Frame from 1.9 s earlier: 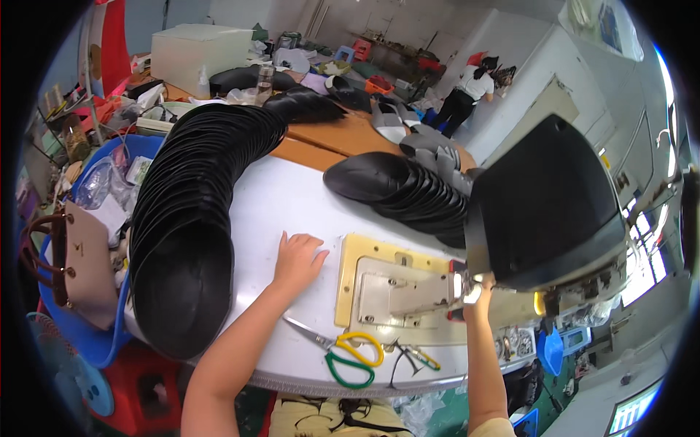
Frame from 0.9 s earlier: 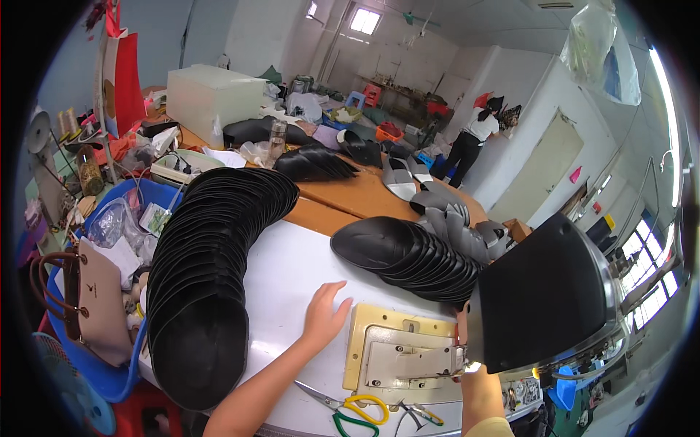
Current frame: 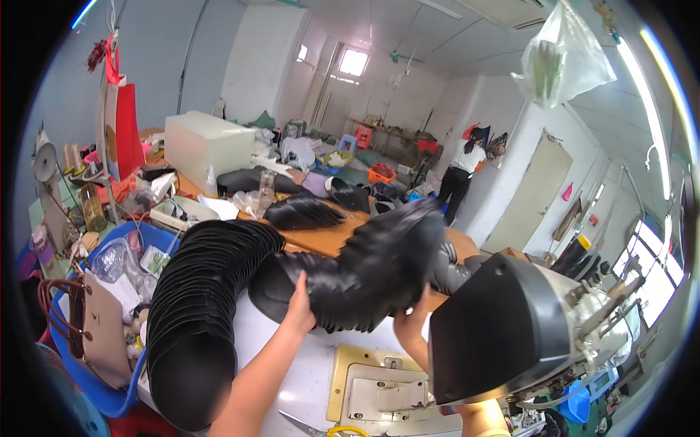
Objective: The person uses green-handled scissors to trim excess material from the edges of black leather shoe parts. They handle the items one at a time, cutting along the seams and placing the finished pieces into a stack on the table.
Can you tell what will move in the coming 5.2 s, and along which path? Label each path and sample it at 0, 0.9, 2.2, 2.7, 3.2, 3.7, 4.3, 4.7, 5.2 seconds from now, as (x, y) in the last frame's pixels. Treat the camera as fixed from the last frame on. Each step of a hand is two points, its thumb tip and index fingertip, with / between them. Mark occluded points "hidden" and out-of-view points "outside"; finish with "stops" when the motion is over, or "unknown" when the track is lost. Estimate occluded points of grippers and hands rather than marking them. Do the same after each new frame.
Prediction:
nested stack of black leather shoe uppers: (348, 279) (307, 329) (303, 338) (303, 343) (309, 338) stops
scissors with green and yellow handles: (323, 432) (323, 432) (326, 436) outside outside outside outside outside outside
black leather shoe upper: hidden hidden (294, 357) (291, 368) (294, 414) outside outside outside outside
left hand: (303, 270)/(325, 272) (273, 302)/(282, 306) (273, 393)/(245, 367) (278, 398)/(243, 373) outside/(235, 426) outside outside outside outside
right hand: (405, 307)/(423, 283) (351, 342)/(340, 332) outside outside outside outside outside outside outside

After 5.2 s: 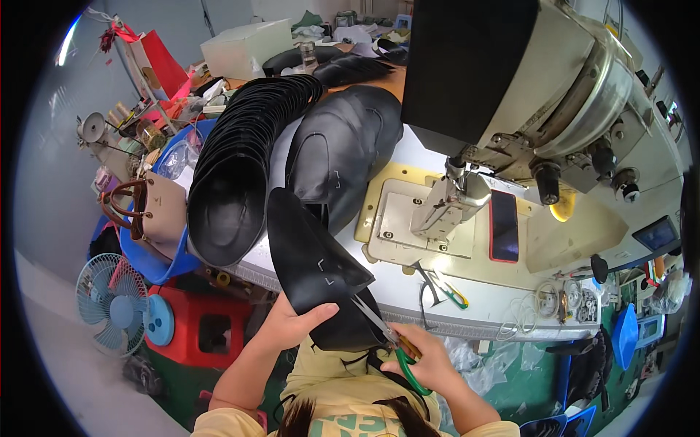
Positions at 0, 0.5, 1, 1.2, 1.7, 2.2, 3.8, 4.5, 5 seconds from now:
scissors with green and yellow handles: (395, 342) (394, 348) (396, 350) (398, 350) (403, 357) (400, 356) (389, 347) (398, 332) (393, 348)
black leather shoe upper: (319, 275) (324, 286) (326, 288) (328, 288) (329, 298) (327, 301) (317, 361) (344, 345) (347, 356)
left hand: (335, 306)/(334, 281) (344, 309)/(343, 288) (347, 318)/(347, 297) (353, 327)/(352, 304) (340, 317)/(344, 299) (345, 319)/(347, 303) (325, 357)/(346, 309) (342, 336)/(343, 325) (347, 326)/(340, 322)
right hand: (381, 369)/(391, 325) (379, 367)/(378, 335) (381, 370)/(382, 340) (381, 370)/(385, 338) (391, 386)/(388, 351) (389, 384)/(384, 349) (405, 351)/(382, 329) (382, 368)/(391, 316) (385, 376)/(376, 332)

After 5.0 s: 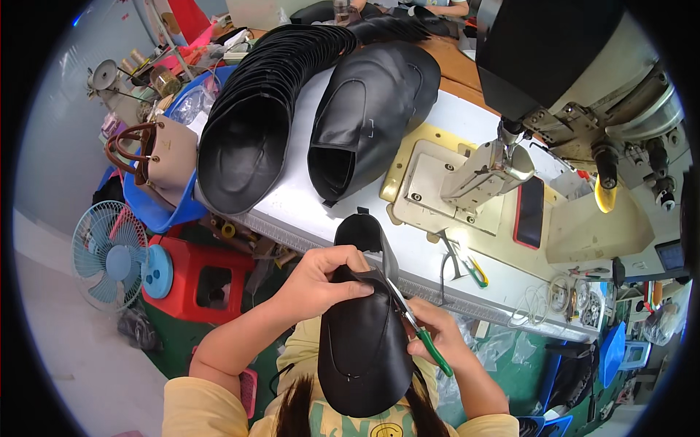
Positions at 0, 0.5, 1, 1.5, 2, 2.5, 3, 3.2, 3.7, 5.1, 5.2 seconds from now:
scissors with green and yellow handles: (412, 320) (413, 324) (414, 325) (416, 327) (420, 330) (423, 336) (426, 331) (424, 333) (438, 339) (434, 344) (432, 341)
black leather shoe upper: (364, 326) (365, 331) (365, 331) (364, 332) (358, 332) (335, 330) (357, 304) (366, 292) (349, 281) (353, 288) (352, 291)
left hand: (369, 291)/(362, 286) (374, 293)/(366, 285) (379, 292)/(368, 284) (381, 296)/(372, 286) (379, 299)/(371, 288) (373, 295)/(370, 284) (335, 251)/(329, 236) (315, 285)/(315, 294) (307, 298)/(313, 262) (310, 314)/(314, 292) (309, 317)/(314, 289)
right hand: (401, 351)/(395, 301) (401, 355)/(394, 308) (402, 353)/(395, 308) (401, 357)/(398, 309) (401, 359)/(405, 314) (411, 366)/(414, 328) (417, 353)/(409, 326) (417, 353)/(407, 329) (429, 364)/(421, 334) (423, 363)/(417, 336) (424, 361)/(416, 336)

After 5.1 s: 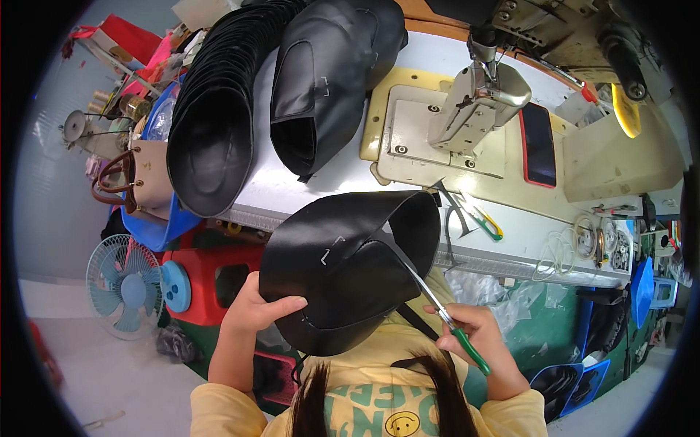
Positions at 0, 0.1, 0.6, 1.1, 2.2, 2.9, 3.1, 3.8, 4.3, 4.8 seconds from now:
scissors with green and yellow handles: (446, 318) (443, 315) (446, 322) (442, 319) (453, 333) (444, 355) (445, 354) (444, 358) (492, 336) (425, 295)
black leather shoe upper: (345, 268) (345, 270) (337, 277) (347, 269) (350, 296) (354, 330) (355, 335) (357, 339) (349, 311) (341, 264)
left hand: (302, 304)/(303, 279) (302, 308)/(304, 277) (298, 277)/(333, 243) (315, 288)/(341, 249) (329, 294)/(356, 269) (361, 319)/(385, 306) (370, 324)/(397, 313) (387, 332)/(397, 333) (341, 332)/(351, 319) (334, 291)/(341, 248)
right hand: (433, 343)/(428, 310) (433, 341)/(426, 310) (429, 356)/(427, 322) (427, 347)/(422, 314) (443, 367)/(439, 328) (439, 382)/(432, 350) (447, 385)/(441, 352) (446, 386)/(442, 357) (481, 372)/(476, 332) (407, 331)/(418, 276)

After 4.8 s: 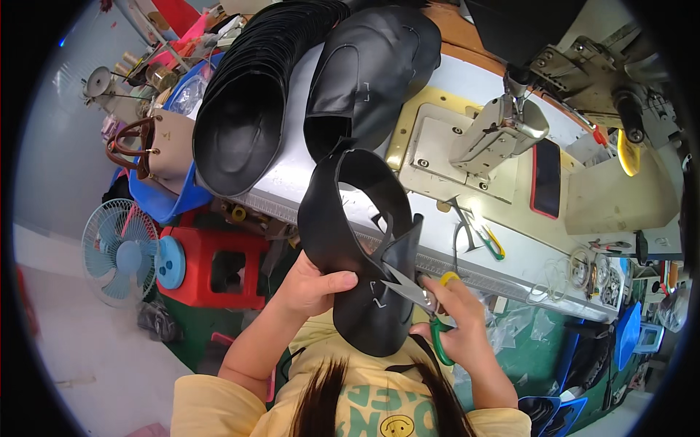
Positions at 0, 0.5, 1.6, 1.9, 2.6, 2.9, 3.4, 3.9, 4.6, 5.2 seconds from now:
scissors with green and yellow handles: (428, 302) (415, 311) (443, 307) (458, 297) (448, 221) (452, 225) (452, 225) (452, 225) (444, 224) (465, 220)
black leather shoe upper: (361, 257) (360, 257) (378, 264) (379, 270) (313, 247) (210, 175) (234, 145) (236, 138) (239, 144) (236, 146)
left hand: (352, 281)/(363, 243) (357, 278)/(364, 250) (369, 281)/(380, 248) (350, 273)/(380, 246) (255, 254)/(321, 228) (236, 187)/(242, 177) (289, 97)/(265, 99) (274, 98)/(262, 88) (287, 146)/(271, 109) (287, 132)/(283, 109)
right hand: (408, 332)/(427, 280) (395, 335)/(409, 287) (408, 327)/(438, 279) (429, 303)/(461, 263) (469, 240)/(481, 215) (535, 181)/(558, 173) (533, 174)/(555, 163) (521, 201)/(541, 185) (463, 255)/(462, 239) (473, 248)/(486, 212)

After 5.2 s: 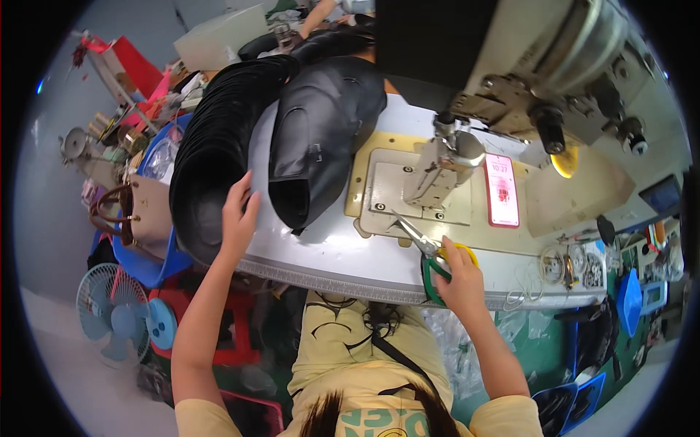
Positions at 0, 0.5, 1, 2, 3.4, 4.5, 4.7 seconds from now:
scissors with green and yellow handles: (431, 249) (429, 294) (409, 313) (422, 344) (421, 338) (408, 329) (412, 334)
black leather shoe upper: (308, 158) (311, 159) (345, 235) (347, 275) (346, 286) (378, 297) (373, 308)
left hand: (256, 195)/(250, 173) (276, 164)/(267, 162) (333, 262)/(336, 245) (363, 295)/(361, 276) (273, 303)/(271, 280) (367, 315)/(366, 304) (379, 308)/(365, 303)
right hand: (442, 273)/(447, 239) (415, 309)/(424, 279) (391, 341)/(400, 299) (409, 367)/(406, 336) (407, 365)/(413, 329) (393, 360)/(401, 303) (397, 362)/(391, 311)

